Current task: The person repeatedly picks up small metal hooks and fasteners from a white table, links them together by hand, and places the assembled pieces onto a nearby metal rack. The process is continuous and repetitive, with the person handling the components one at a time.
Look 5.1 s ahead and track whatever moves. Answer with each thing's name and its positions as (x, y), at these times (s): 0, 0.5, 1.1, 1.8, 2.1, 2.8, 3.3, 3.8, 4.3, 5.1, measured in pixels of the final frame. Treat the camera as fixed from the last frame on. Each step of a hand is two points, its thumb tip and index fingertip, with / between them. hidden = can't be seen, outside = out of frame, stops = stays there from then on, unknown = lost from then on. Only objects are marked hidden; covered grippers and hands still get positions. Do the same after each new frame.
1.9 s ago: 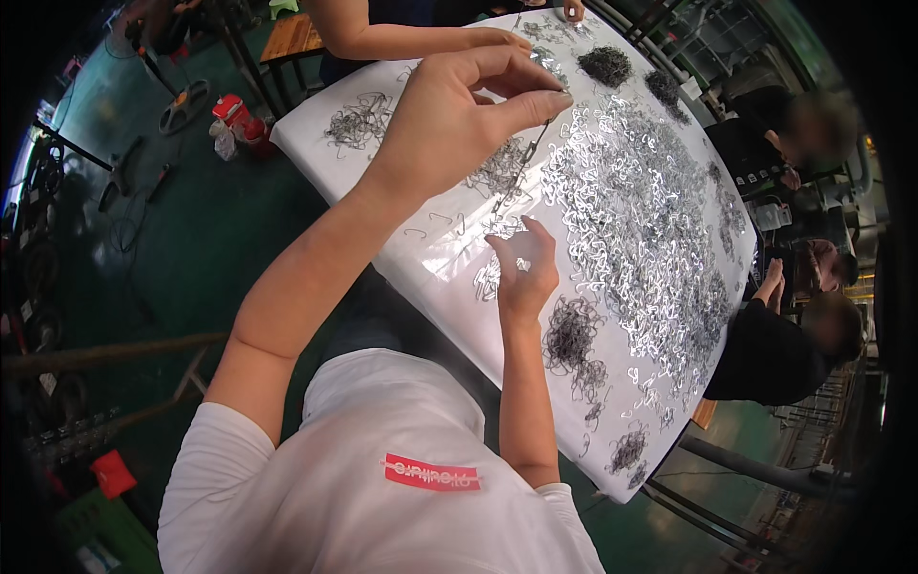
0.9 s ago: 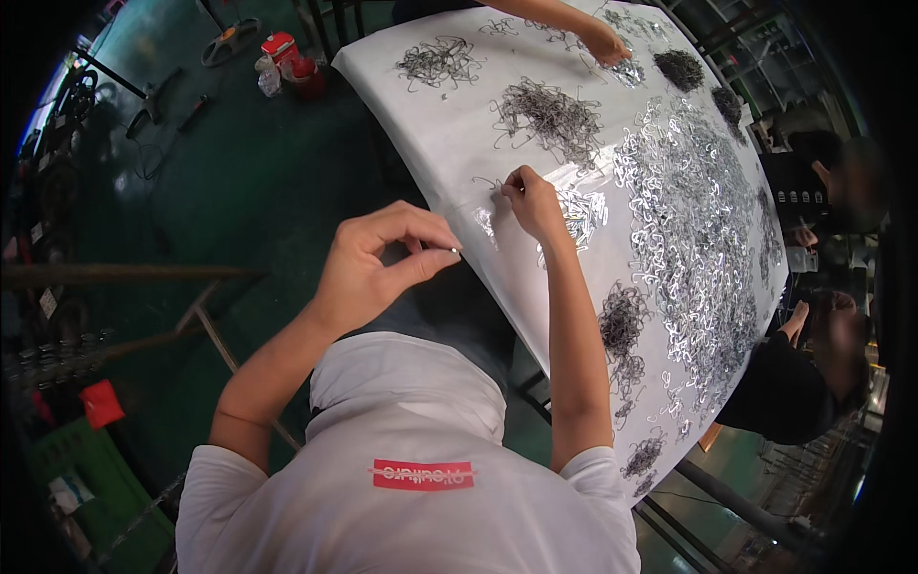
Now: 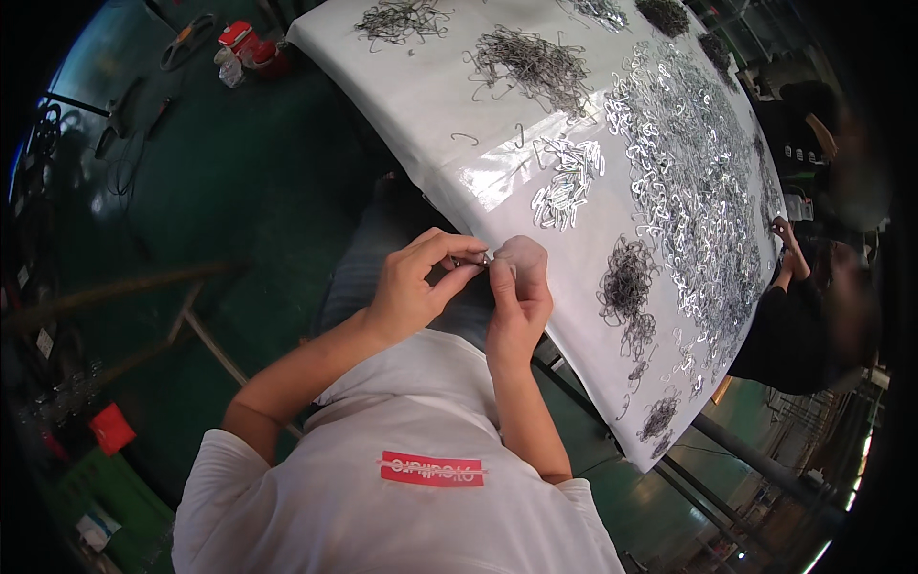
chain of linked metal hooks: (475, 260) (493, 282) (482, 263) (482, 243) (467, 243) (484, 256) (499, 263) (509, 279) (493, 275) (494, 269)
flat silver clip: hidden hidden (495, 221) (483, 238) hidden hidden hidden hidden hidden hidden
dark wire hook: hidden hidden hidden hidden (533, 158) (516, 236) (508, 261) hidden hidden hidden
left hand: (472, 271)/(480, 246) (548, 195)/(545, 187) (494, 222)/(495, 213) (470, 249)/(472, 235) (458, 252)/(460, 238) (475, 261)/(478, 250) (484, 267)/(490, 254) (555, 195)/(553, 191) (554, 197)/(551, 189) (498, 254)/(499, 244)
right hand: (492, 263)/(496, 263) (494, 292)/(500, 291) (485, 272)/(493, 269) (469, 260)/(480, 254) (539, 171)/(543, 169) (515, 245)/(509, 245) (515, 259)/(517, 253) (514, 284)/(518, 281) (507, 278)/(510, 276) (493, 271)/(497, 268)

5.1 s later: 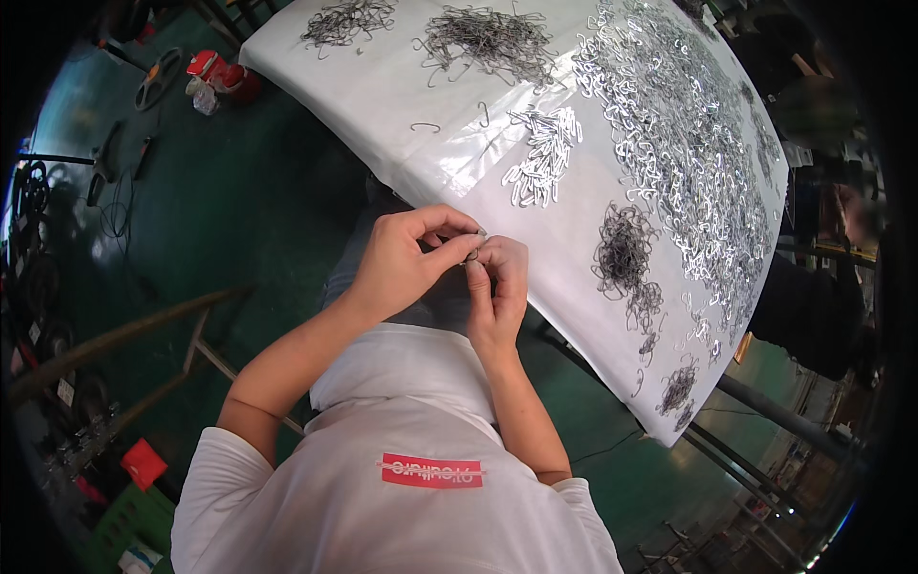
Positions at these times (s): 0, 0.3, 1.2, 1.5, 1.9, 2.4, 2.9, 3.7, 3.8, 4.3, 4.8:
chain of linked metal hooks: (470, 258) (471, 244) (468, 259) (467, 261) (472, 259) (459, 260) (470, 254) (463, 259) (460, 256) (474, 238) (453, 242)
dark wire hook: hidden hidden hidden hidden (518, 132) (504, 218) (489, 252) hidden hidden hidden hidden
flat silver clip: hidden hidden hidden hidden hidden hidden hidden (501, 179) (486, 204) (473, 234) hidden
left hand: (470, 243)/(472, 232) (459, 248)/(461, 234) (459, 265)/(463, 254) (460, 265)/(464, 254) (465, 265)/(469, 254) (463, 266)/(469, 253) (470, 261)/(474, 239) (493, 190)/(494, 178) (483, 208)/(484, 199) (458, 244)/(460, 227) (457, 252)/(456, 239)
right hand: (471, 260)/(475, 257) (473, 250)/(480, 241) (528, 116)/(532, 113) (527, 112)/(533, 110) (521, 129)/(527, 127) (516, 217)/(508, 219) (497, 250)/(498, 241) (476, 262)/(480, 260) (476, 257)/(478, 255) (483, 243)/(490, 235) (539, 137)/(546, 136)

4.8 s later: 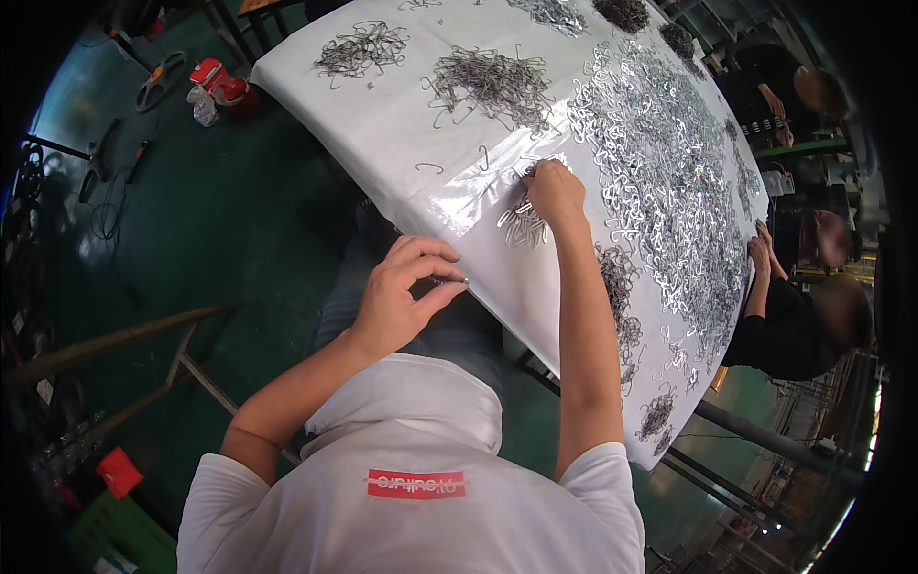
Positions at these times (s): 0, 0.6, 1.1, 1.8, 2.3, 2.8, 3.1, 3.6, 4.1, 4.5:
chain of linked metal hooks: (453, 280) (457, 283) (466, 289) (458, 300) (466, 295) (453, 283) (446, 283) (449, 286) (461, 292) (465, 291)
dark wire hook: hidden (512, 249) (485, 289) hidden hidden hidden hidden hidden hidden hidden
flat silver clip: hidden hidden hidden hidden (480, 270) (461, 281) hidden hidden hidden hidden
dark wire hook: hidden hidden hidden hidden hidden hidden hidden (477, 178) (479, 281) (484, 293)
left hand: (456, 289)/(457, 277) (464, 290)/(465, 279) (465, 295)/(467, 286) (513, 177)/(528, 167) (473, 276)/(475, 264) (451, 289)/(456, 275) (449, 288)/(452, 276) (449, 290)/(452, 280) (456, 296)/(465, 282) (464, 287)/(472, 264)
right hand: (531, 179)/(538, 178) (515, 255)/(511, 253) (491, 288)/(494, 286) (465, 311)/(470, 309) (466, 302)/(470, 298) (479, 259)/(482, 252) (443, 124)/(454, 128) (482, 169)/(477, 173) (483, 292)/(483, 291) (492, 294)/(495, 291)

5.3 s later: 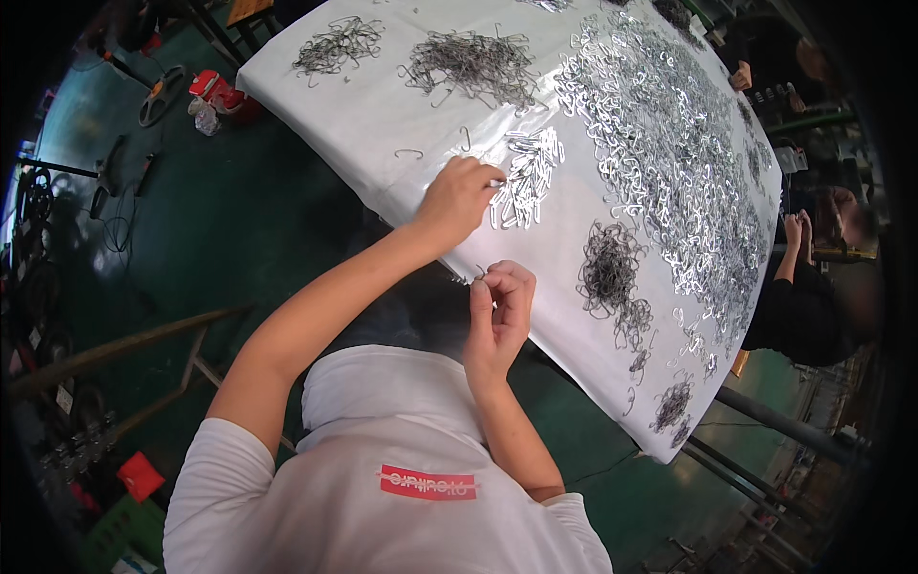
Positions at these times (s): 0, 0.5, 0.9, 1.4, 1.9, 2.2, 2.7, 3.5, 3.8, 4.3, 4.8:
chain of linked metal hooks: (462, 280) (465, 265) (460, 249) (431, 250) (437, 262) (438, 270) (452, 275) (461, 285) (445, 284) (430, 253) (425, 256)
flat silver clip: (496, 182) (466, 237) (460, 234) hidden hidden hidden hidden hidden hidden hidden hidden
dark wire hook: hidden hidden hidden hidden (482, 127) (474, 241) (466, 271) hidden hidden hidden hidden
flat silver clip: hidden hidden hidden hidden hidden hidden hidden (490, 179) (469, 225) (447, 251) hidden
left hand: (496, 195)/(499, 184) (457, 248)/(462, 235) (449, 244)/(451, 230) (439, 259)/(439, 244) (434, 271)/(434, 258) (441, 278)/(441, 265) (446, 282)/(448, 270) (483, 182)/(481, 177) (463, 231)/(466, 221) (438, 264)/(436, 249) (433, 264)/(429, 253)
right hand: (475, 282)/(480, 278) (465, 270)/(472, 265) (457, 264)/(464, 260) (503, 161)/(508, 158) (481, 128)/(482, 136) (487, 236)/(480, 236) (472, 269)/(472, 261) (467, 287)/(471, 282) (459, 281)/(464, 277) (471, 248)/(474, 238) (428, 99)/(431, 88)

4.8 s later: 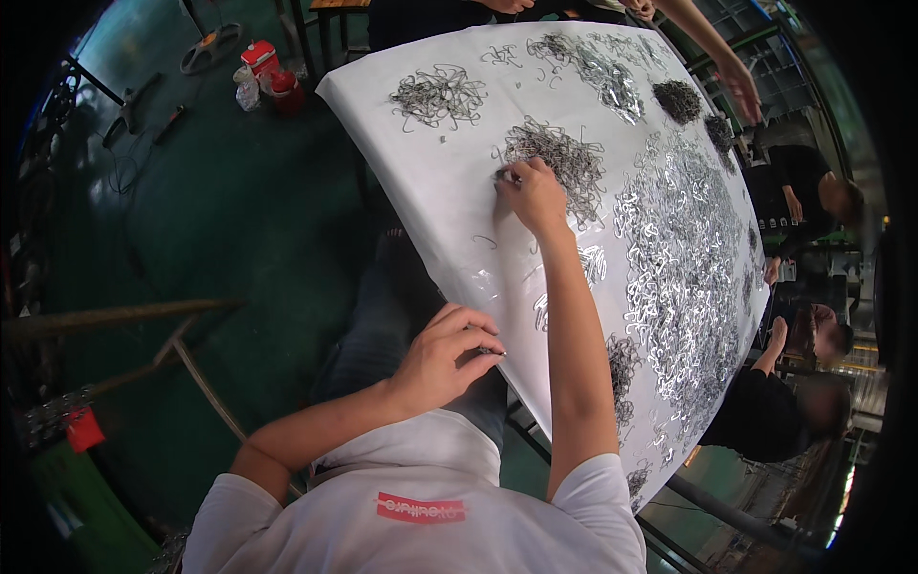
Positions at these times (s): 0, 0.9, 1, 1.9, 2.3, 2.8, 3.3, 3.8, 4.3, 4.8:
chain of linked metal hooks: (492, 352) (491, 357) (491, 357) (496, 365) (511, 372) (504, 381) (513, 367) (495, 349) (488, 351) (469, 339)
dark wire hook: hidden (526, 251) (527, 262) (513, 364) (523, 379) (516, 383) hidden hidden hidden hidden
flat silver clip: hidden hidden hidden hidden hidden (541, 301) (521, 358) (502, 350) hidden hidden
left hand: (496, 359)/(497, 351) (489, 362)/(491, 355) (488, 363)/(491, 355) (489, 369)/(495, 360) (538, 309)/(537, 300) (535, 315)/(536, 303) (511, 362)/(517, 350) (489, 356)/(494, 347) (492, 358)/(496, 350) (464, 347)/(470, 337)
right hand: (506, 183)/(510, 172) (534, 243)/(529, 243) (533, 255)/(528, 254) (517, 365)/(518, 365) (516, 380)/(519, 379) (511, 387)/(514, 385) (501, 370)/(508, 367) (534, 227)/(538, 224) (539, 194)/(543, 195) (520, 310)/(518, 309)

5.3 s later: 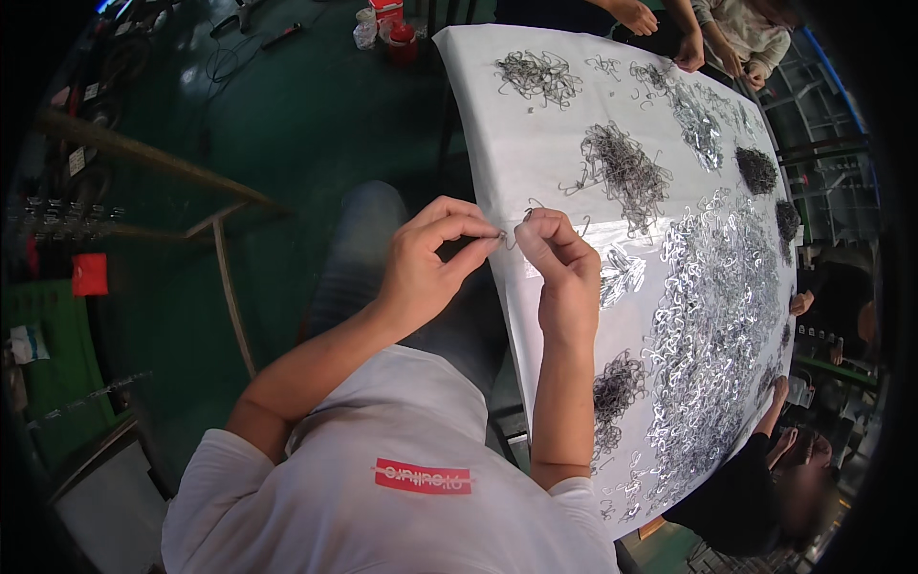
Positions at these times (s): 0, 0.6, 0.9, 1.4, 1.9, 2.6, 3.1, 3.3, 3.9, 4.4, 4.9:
chain of linked metal hooks: (499, 235) (513, 260) (495, 295) (481, 328) (473, 324) (503, 278) (473, 245) (472, 231) (429, 183) (368, 113) (258, 78)
dark wire hook: (514, 237) (524, 258) (505, 304) hidden hidden hidden hidden hidden hidden hidden hidden
flat silver clip: hidden hidden hidden hidden (531, 274) (504, 272) hidden hidden hidden hidden hidden
dark wire hook: hidden hidden hidden hidden hidden hidden hidden hidden (593, 182) (544, 124) (269, 47)
left hand: (490, 245)/(492, 234) (497, 266)/(502, 255) (517, 241)/(528, 229) (563, 273)/(566, 268) (522, 280)/(532, 272) (487, 276)/(501, 266) (465, 247)/(479, 233) (455, 235)/(466, 221) (415, 173)/(424, 157) (365, 121)/(369, 103) (256, 92)/(253, 74)
right hand: (519, 231)/(521, 237) (528, 256)/(533, 259) (497, 305)/(507, 303) (479, 335)/(490, 334) (486, 330)/(496, 329) (503, 287)/(516, 278) (602, 206)/(596, 196) (591, 187)/(593, 183) (590, 175)/(593, 175) (544, 117)/(541, 118) (271, 57)/(278, 58)

